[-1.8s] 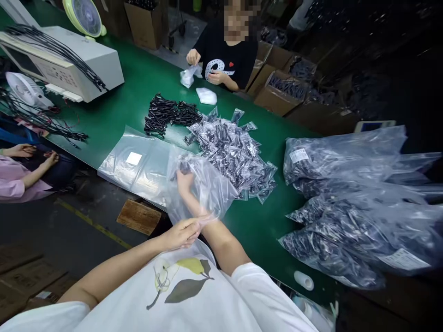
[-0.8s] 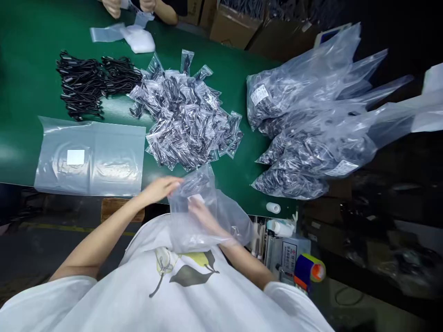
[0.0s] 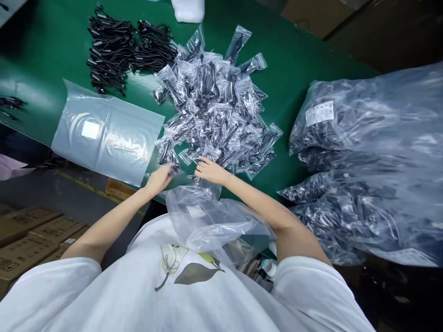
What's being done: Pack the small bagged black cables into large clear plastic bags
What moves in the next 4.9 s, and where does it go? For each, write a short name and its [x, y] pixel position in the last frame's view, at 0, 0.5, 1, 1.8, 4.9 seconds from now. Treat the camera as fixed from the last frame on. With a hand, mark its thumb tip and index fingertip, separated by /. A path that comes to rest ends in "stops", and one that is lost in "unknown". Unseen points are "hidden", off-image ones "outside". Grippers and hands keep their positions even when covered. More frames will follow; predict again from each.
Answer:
bunch of small bagged black cables: [170, 161] [150, 166] [163, 153] [158, 158] hidden
left hand: [172, 172]/[173, 169] [155, 170]/[155, 168] [170, 160]/[176, 161] [165, 156]/[167, 148] [228, 141]/[222, 142]
right hand: [200, 171]/[197, 177] [163, 145]/[161, 152] [198, 146]/[195, 153] [180, 146]/[181, 145] [225, 159]/[228, 161]

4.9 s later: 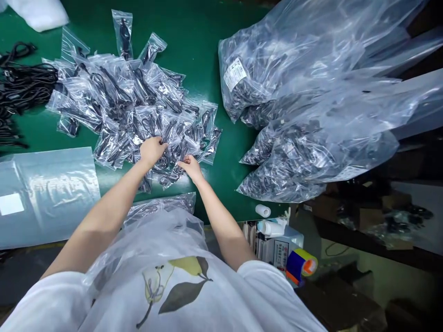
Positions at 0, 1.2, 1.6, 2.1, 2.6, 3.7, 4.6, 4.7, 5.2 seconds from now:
large clear plastic bag: [161, 226] [161, 226] [161, 226] [161, 226] [161, 226] [161, 226] [129, 260] [125, 264] [130, 292]
bunch of small bagged black cables: hidden hidden [157, 172] [150, 173] [157, 178] [126, 209] [162, 261] [167, 274] [122, 321]
left hand: [168, 145]/[163, 148] [148, 157]/[149, 154] [130, 155]/[121, 147] [143, 161]/[148, 162] [117, 155]/[117, 157] [128, 193]/[133, 189] [115, 321]/[134, 302] [109, 317]/[127, 284] [109, 327]/[128, 283]
right hand: [176, 162]/[180, 162] [152, 133]/[148, 139] [179, 169]/[173, 168] [145, 175]/[148, 169] [154, 174]/[157, 168] [126, 200]/[115, 197] [148, 260]/[152, 252] [146, 286]/[151, 270] outside/[116, 311]

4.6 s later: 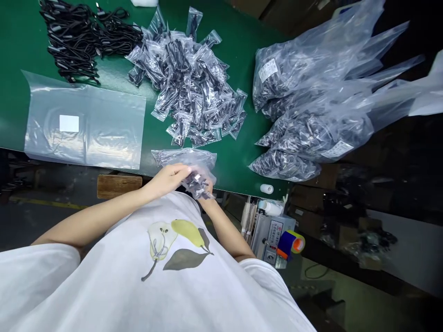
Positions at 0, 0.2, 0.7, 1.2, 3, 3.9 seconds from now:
large clear plastic bag: [183, 164] [183, 164] [191, 175] [191, 175] [189, 175] [190, 166]
bunch of small bagged black cables: [199, 183] [212, 178] [197, 175] [201, 169] [184, 158] hidden
left hand: [197, 168]/[197, 177] [192, 166]/[197, 161] [192, 170]/[193, 166] [195, 172]/[195, 162] [215, 207]/[228, 211] [174, 131]/[176, 135]
right hand: [188, 179]/[191, 176] [194, 184]/[195, 180] [201, 185]/[191, 171] [209, 183]/[199, 165] [171, 160]/[163, 158] [210, 138]/[204, 144]

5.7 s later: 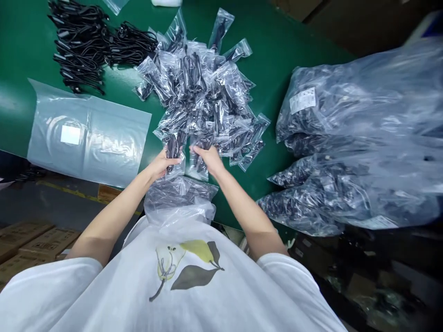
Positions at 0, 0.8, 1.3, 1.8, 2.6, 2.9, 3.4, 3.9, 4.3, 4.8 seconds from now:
large clear plastic bag: [180, 203] [175, 206] [177, 207] [181, 207] [190, 197] stops
bunch of small bagged black cables: [187, 155] [204, 291] [185, 225] [188, 205] hidden hidden hidden hidden hidden hidden
bunch of small bagged black cables: hidden hidden hidden hidden [256, 149] [259, 152] [253, 147] [260, 149] [258, 169] [266, 168]
left hand: [183, 162]/[179, 147] [176, 258]/[181, 241] [163, 290]/[169, 278] [148, 301]/[164, 289] [209, 149]/[206, 149] [228, 142]/[224, 133] [217, 148]/[214, 149] [213, 165]/[201, 163] [216, 166]/[204, 149] [213, 144]/[212, 138]
right hand: [190, 145]/[193, 143] [180, 304]/[190, 263] [179, 221]/[179, 216] [191, 211]/[191, 204] [252, 157]/[257, 151] [260, 153]/[256, 151] [250, 147]/[249, 145] [259, 151]/[251, 147] [251, 173]/[251, 172] [256, 166]/[257, 164]

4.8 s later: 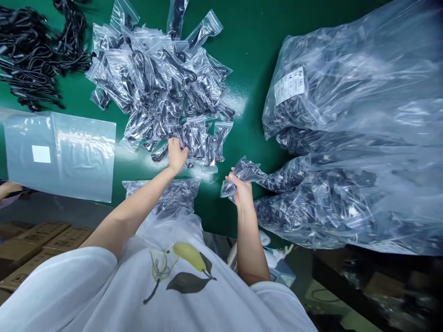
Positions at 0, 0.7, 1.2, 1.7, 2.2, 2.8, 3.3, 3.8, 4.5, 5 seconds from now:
large clear plastic bag: [166, 210] [166, 210] [155, 227] [155, 211] [145, 210] [159, 223] stops
bunch of small bagged black cables: [242, 176] [191, 164] [247, 285] [147, 228] [117, 229] hidden hidden hidden hidden hidden
bunch of small bagged black cables: hidden hidden hidden hidden hidden hidden [189, 151] [175, 154] [186, 164] [211, 152]
left hand: [184, 150]/[180, 145] [181, 180]/[187, 162] [128, 305]/[140, 266] [108, 316]/[119, 305] [51, 300]/[71, 274] [130, 255]/[148, 239] [185, 171]/[182, 158] [169, 167]/[172, 157] [182, 150]/[191, 147] [197, 157]/[197, 152]
right hand: [230, 174]/[233, 170] [179, 170]/[183, 166] [224, 266]/[230, 237] [144, 231]/[141, 222] [128, 247]/[127, 216] [168, 276]/[162, 269] [195, 160]/[191, 158] [186, 162]/[170, 160] [184, 169]/[181, 168] [214, 168]/[214, 160]

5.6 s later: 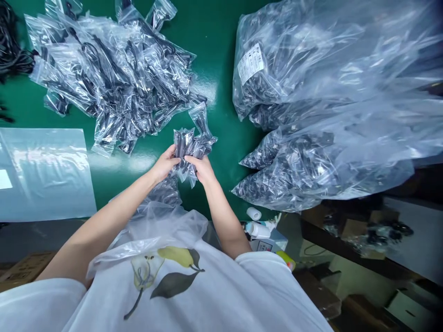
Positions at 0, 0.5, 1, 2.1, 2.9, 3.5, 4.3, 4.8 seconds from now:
large clear plastic bag: [156, 221] [157, 205] [149, 205] [151, 209] [137, 238] [150, 222] stops
bunch of small bagged black cables: [190, 150] [267, 249] [143, 328] [151, 207] hidden hidden hidden hidden
bunch of small bagged black cables: hidden hidden hidden hidden hidden [140, 145] [158, 163] [165, 166]
left hand: [182, 161]/[186, 145] [138, 318]/[153, 272] [120, 300]/[133, 283] [95, 331]/[120, 294] outside/[95, 293] [136, 167]/[131, 148] [143, 175]/[145, 168] [146, 172]/[148, 171]
right hand: [182, 156]/[184, 151] [221, 237]/[214, 213] [138, 323]/[136, 293] [155, 205]/[160, 196] outside [156, 163]/[153, 152] [192, 152]/[191, 148] [187, 164]/[179, 163]

